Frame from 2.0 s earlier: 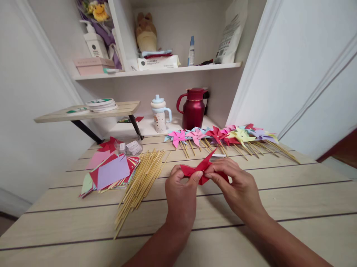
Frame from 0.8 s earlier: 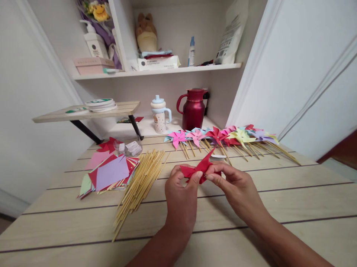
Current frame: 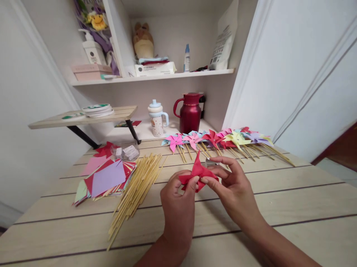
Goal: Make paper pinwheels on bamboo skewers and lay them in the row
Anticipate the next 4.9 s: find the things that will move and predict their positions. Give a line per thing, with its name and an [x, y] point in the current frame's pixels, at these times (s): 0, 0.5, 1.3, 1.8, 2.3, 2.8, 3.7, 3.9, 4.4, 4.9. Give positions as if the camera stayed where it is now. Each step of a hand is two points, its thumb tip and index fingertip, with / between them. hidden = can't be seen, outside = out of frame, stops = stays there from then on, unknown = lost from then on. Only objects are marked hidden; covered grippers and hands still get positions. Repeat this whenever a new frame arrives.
red paper pinwheel: [198, 174] [202, 173] [199, 173] [197, 172] [194, 171] [193, 168] [193, 172] [193, 173] stops
left hand: [195, 176]/[196, 177] [191, 180]/[198, 178] [192, 176]/[192, 176] [189, 176]/[193, 174] [190, 174]/[192, 174] [182, 167]/[182, 160] [197, 176]/[193, 173] [195, 176]/[194, 177] [192, 174]/[192, 177] [187, 171]/[189, 175]
right hand: [204, 175]/[212, 161] [203, 176]/[212, 157] [204, 174]/[211, 158] [200, 174]/[206, 161] [198, 173]/[203, 159] [197, 168]/[203, 154] [197, 172]/[200, 163] [197, 172]/[200, 163] [194, 175]/[198, 175] [197, 173]/[197, 174]

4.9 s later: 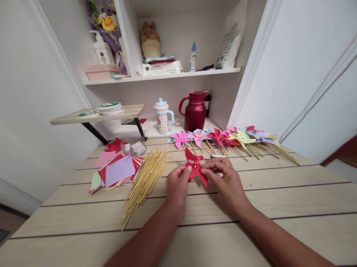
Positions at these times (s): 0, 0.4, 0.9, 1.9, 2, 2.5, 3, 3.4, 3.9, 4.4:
red paper pinwheel: [195, 167] [197, 167] [196, 167] [187, 169] [188, 169] [191, 169] [201, 174] [201, 170] [203, 169] [203, 174]
small metal thumbtack: [195, 167] hidden hidden [209, 177] [210, 177] [210, 185] stops
left hand: [193, 165]/[194, 169] [197, 169]/[199, 172] [198, 170]/[200, 173] [182, 169]/[183, 165] [183, 169]/[185, 168] [187, 169]/[188, 171] [198, 166]/[198, 174] [176, 161]/[190, 156] [198, 171]/[191, 159] [199, 169]/[189, 160]
right hand: [201, 168]/[202, 169] [200, 170]/[201, 169] [201, 172]/[201, 173] [215, 176]/[210, 179] [215, 177]/[211, 180] [216, 169]/[213, 170] [209, 170]/[205, 164] [213, 165]/[213, 168] [213, 164]/[206, 166] [211, 167]/[203, 168]

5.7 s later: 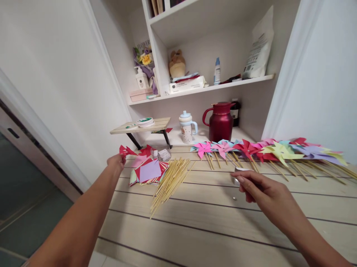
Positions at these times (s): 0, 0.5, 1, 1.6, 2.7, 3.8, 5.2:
lavender paper square: [150, 171] [150, 171] [150, 171] [150, 171] [152, 176] [150, 177] [224, 172]
right hand: [239, 179]/[233, 178] [234, 181]/[230, 180] [233, 182]/[230, 180] [232, 180]/[229, 179] [233, 181]/[228, 180] [233, 182]/[228, 182] [247, 164]/[225, 170]

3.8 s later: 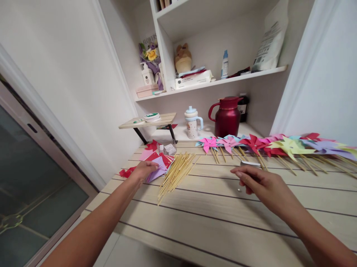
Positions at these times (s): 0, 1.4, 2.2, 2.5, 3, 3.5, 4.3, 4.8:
lavender paper square: [157, 168] [231, 163] [242, 170] [232, 172] [216, 158] [218, 161] [215, 165] [209, 161]
left hand: [161, 168]/[159, 168] [236, 182]/[245, 180] [208, 158]/[217, 161] [233, 178]/[231, 179] [215, 162]/[218, 169] [218, 163]/[221, 161] [212, 161]/[213, 162] [205, 158]/[207, 157]
right hand: [238, 174]/[233, 174] [252, 156]/[231, 162] [244, 164]/[241, 165] [233, 165]/[233, 167] [225, 162]/[223, 159] [226, 166]/[227, 162] [223, 167]/[223, 163] [224, 173]/[220, 162]

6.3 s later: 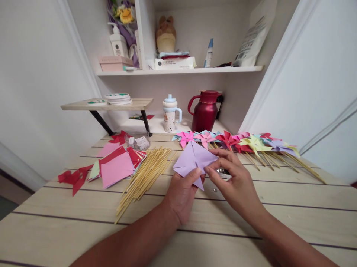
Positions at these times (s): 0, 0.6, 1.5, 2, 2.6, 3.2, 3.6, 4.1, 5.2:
lavender paper square: [195, 163] [193, 163] [207, 172] [218, 153] [206, 162] [189, 159] [187, 158] [194, 162] [197, 162]
left hand: [202, 168]/[200, 157] [201, 168]/[197, 162] [202, 178]/[204, 181] [186, 157]/[190, 156] [206, 167]/[207, 168] [189, 159]/[189, 165] [185, 156]/[187, 161] [196, 163]/[195, 173] [199, 166]/[197, 175]
right hand: [209, 168]/[211, 174] [208, 167]/[206, 164] [207, 176]/[212, 177] [220, 156]/[219, 153] [208, 164]/[205, 161] [222, 160]/[224, 147] [208, 173]/[199, 164] [207, 174]/[204, 174] [205, 172]/[207, 176]

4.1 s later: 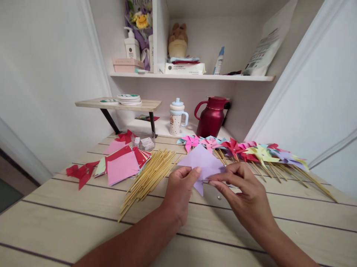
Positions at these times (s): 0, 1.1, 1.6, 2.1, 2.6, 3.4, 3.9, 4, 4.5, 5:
lavender paper square: [201, 166] [204, 167] [204, 170] [213, 180] [222, 166] [211, 174] [207, 173] [203, 171] [196, 165] [201, 165]
left hand: [204, 168]/[201, 177] [205, 171]/[203, 180] [199, 172]/[199, 178] [204, 176]/[210, 179] [183, 155]/[180, 150] [213, 174]/[207, 178] [209, 171]/[203, 176] [204, 168]/[199, 173] [195, 162]/[194, 163] [201, 167]/[198, 171]
right hand: [213, 180]/[210, 180] [212, 178]/[213, 182] [219, 173]/[233, 145] [219, 177]/[213, 174] [223, 167]/[219, 166] [211, 175]/[209, 173] [216, 169]/[214, 167] [220, 165]/[218, 159] [213, 179]/[204, 168] [212, 180]/[208, 180]

